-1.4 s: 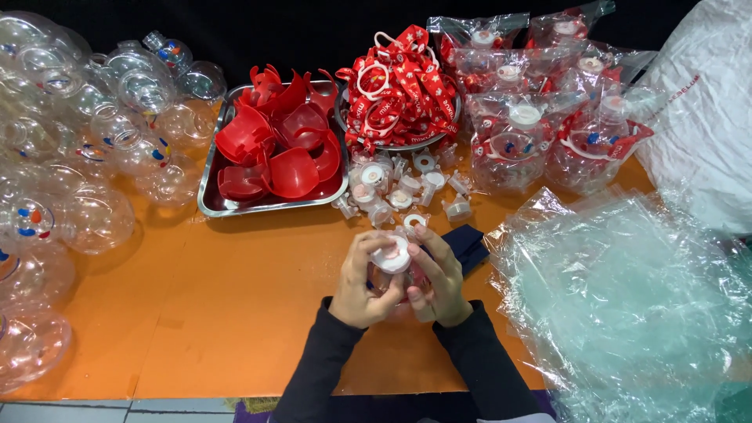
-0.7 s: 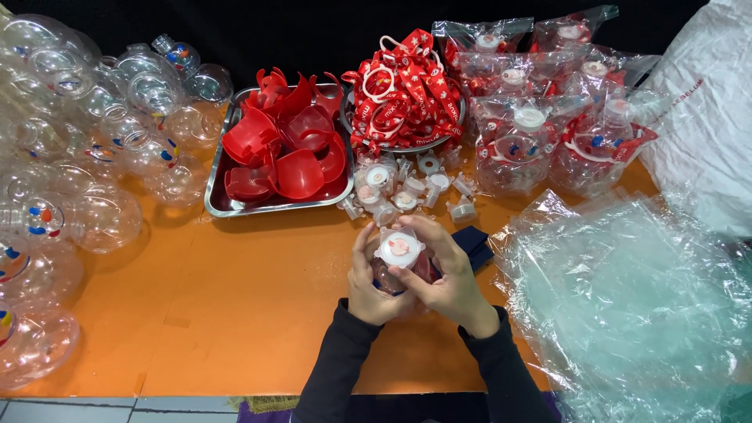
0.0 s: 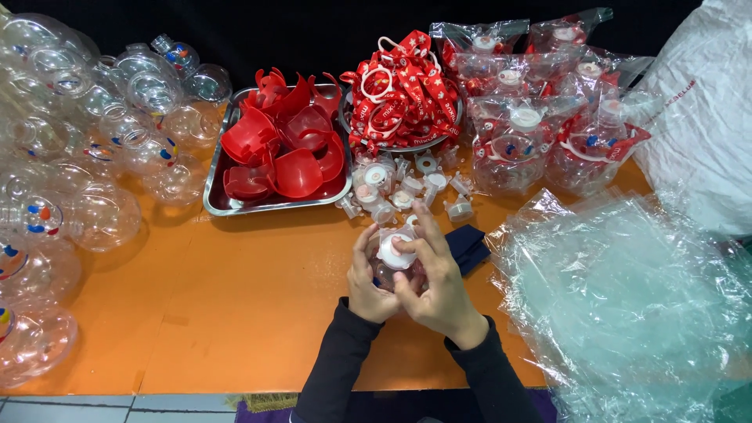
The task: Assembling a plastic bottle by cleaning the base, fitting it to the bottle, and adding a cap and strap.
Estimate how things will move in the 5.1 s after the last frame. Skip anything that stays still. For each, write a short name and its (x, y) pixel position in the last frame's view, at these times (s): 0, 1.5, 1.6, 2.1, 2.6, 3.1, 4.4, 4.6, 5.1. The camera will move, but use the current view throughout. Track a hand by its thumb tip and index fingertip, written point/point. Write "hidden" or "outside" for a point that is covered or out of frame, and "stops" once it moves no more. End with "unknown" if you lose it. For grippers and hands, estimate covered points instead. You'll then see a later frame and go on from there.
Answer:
clear snowman bottle with red base: (394, 273) (396, 270) (395, 270) (391, 270) (393, 272) (394, 269) (401, 273) (401, 273) (347, 243)
white crown bottle cap: (396, 250) (397, 249) (397, 250) (392, 251) (395, 250) (396, 245) (398, 249) (398, 249) (337, 222)
left hand: (421, 277)/(374, 225) (426, 275)/(375, 225) (422, 273)/(373, 226) (406, 264)/(366, 233) (420, 269)/(369, 232) (418, 299)/(372, 222) (398, 157)/(395, 141) (395, 243)/(398, 207) (367, 255)/(335, 202)
right hand: (395, 270)/(395, 250) (384, 266)/(392, 242) (377, 271)/(390, 241) (378, 260)/(388, 242) (380, 265)/(391, 243) (386, 272)/(393, 216) (434, 186)/(418, 162) (434, 192)/(421, 184) (435, 204)/(428, 196)

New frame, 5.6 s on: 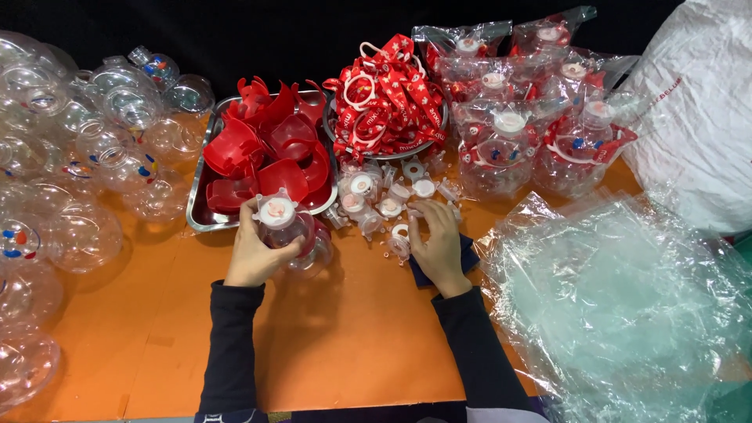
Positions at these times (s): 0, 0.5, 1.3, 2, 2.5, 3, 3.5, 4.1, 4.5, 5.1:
red printed strap with white ring: hidden hidden (377, 128) (415, 217) (399, 257) (411, 236) (405, 242) (381, 267) (400, 262) (347, 269)
left hand: (308, 240)/(272, 202) (388, 196)/(377, 168) (400, 161)/(393, 141) (434, 283)/(446, 275) (397, 265)/(389, 237) (374, 245)/(373, 233) (367, 267)/(359, 266) (350, 264)/(361, 254) (360, 278)/(353, 234) (250, 257)/(232, 249)
right hand: (412, 217)/(407, 207) (411, 213)/(415, 199) (409, 211)/(417, 195) (407, 208)/(406, 192) (416, 253)/(409, 244) (445, 219)/(445, 198) (429, 225)/(422, 206) (446, 209)/(426, 190) (444, 236)/(441, 243) (422, 239)/(419, 250)

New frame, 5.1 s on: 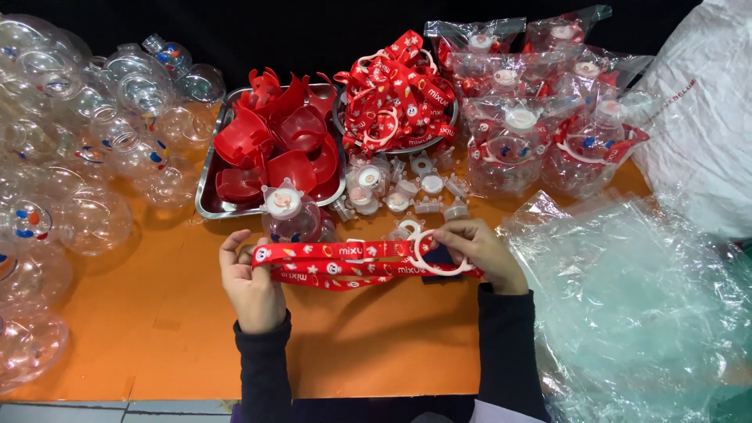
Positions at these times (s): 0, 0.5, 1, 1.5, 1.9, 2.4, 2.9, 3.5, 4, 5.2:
red printed strap with white ring: (358, 261) (378, 256) (365, 256) (367, 272) (403, 267) (402, 263) (392, 261) (389, 267) (392, 266) (374, 253)
left hand: (264, 246)/(245, 237) (279, 253)/(276, 247) (283, 261)/(268, 252) (297, 290)/(299, 271) (373, 284)/(380, 267) (397, 249)/(404, 245) (387, 247)/(395, 238) (390, 261)/(395, 267) (377, 260)/(376, 269) (274, 259)/(262, 268)
right hand: (434, 233)/(431, 244) (504, 208)/(486, 219) (479, 206)/(477, 227) (451, 215)/(445, 231) (449, 209)/(433, 221) (439, 221)/(441, 243) (399, 262)/(394, 239) (397, 276)/(392, 254) (418, 267)/(415, 246) (485, 225)/(476, 198)

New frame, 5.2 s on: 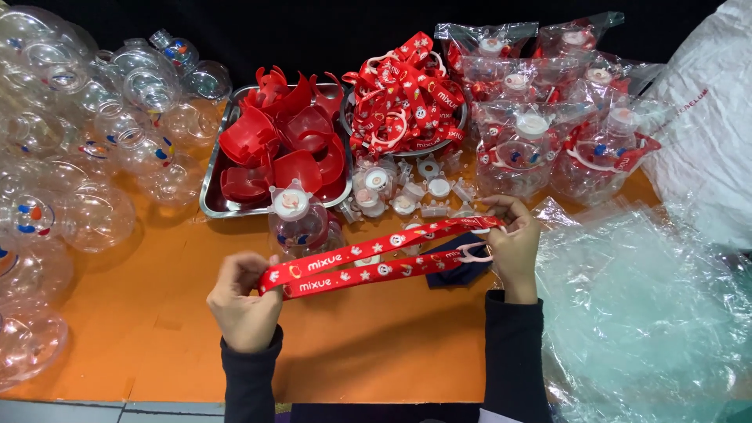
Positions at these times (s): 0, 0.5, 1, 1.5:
red printed strap with white ring: (378, 257) (371, 259) (416, 262) (461, 276)
left hand: (278, 261)/(266, 270) (255, 276)/(268, 269) (321, 302)/(324, 292) (366, 282)/(367, 245)
right hand: (490, 231)/(482, 204) (476, 218)/(466, 210) (517, 212)/(495, 208) (500, 216)/(477, 205)

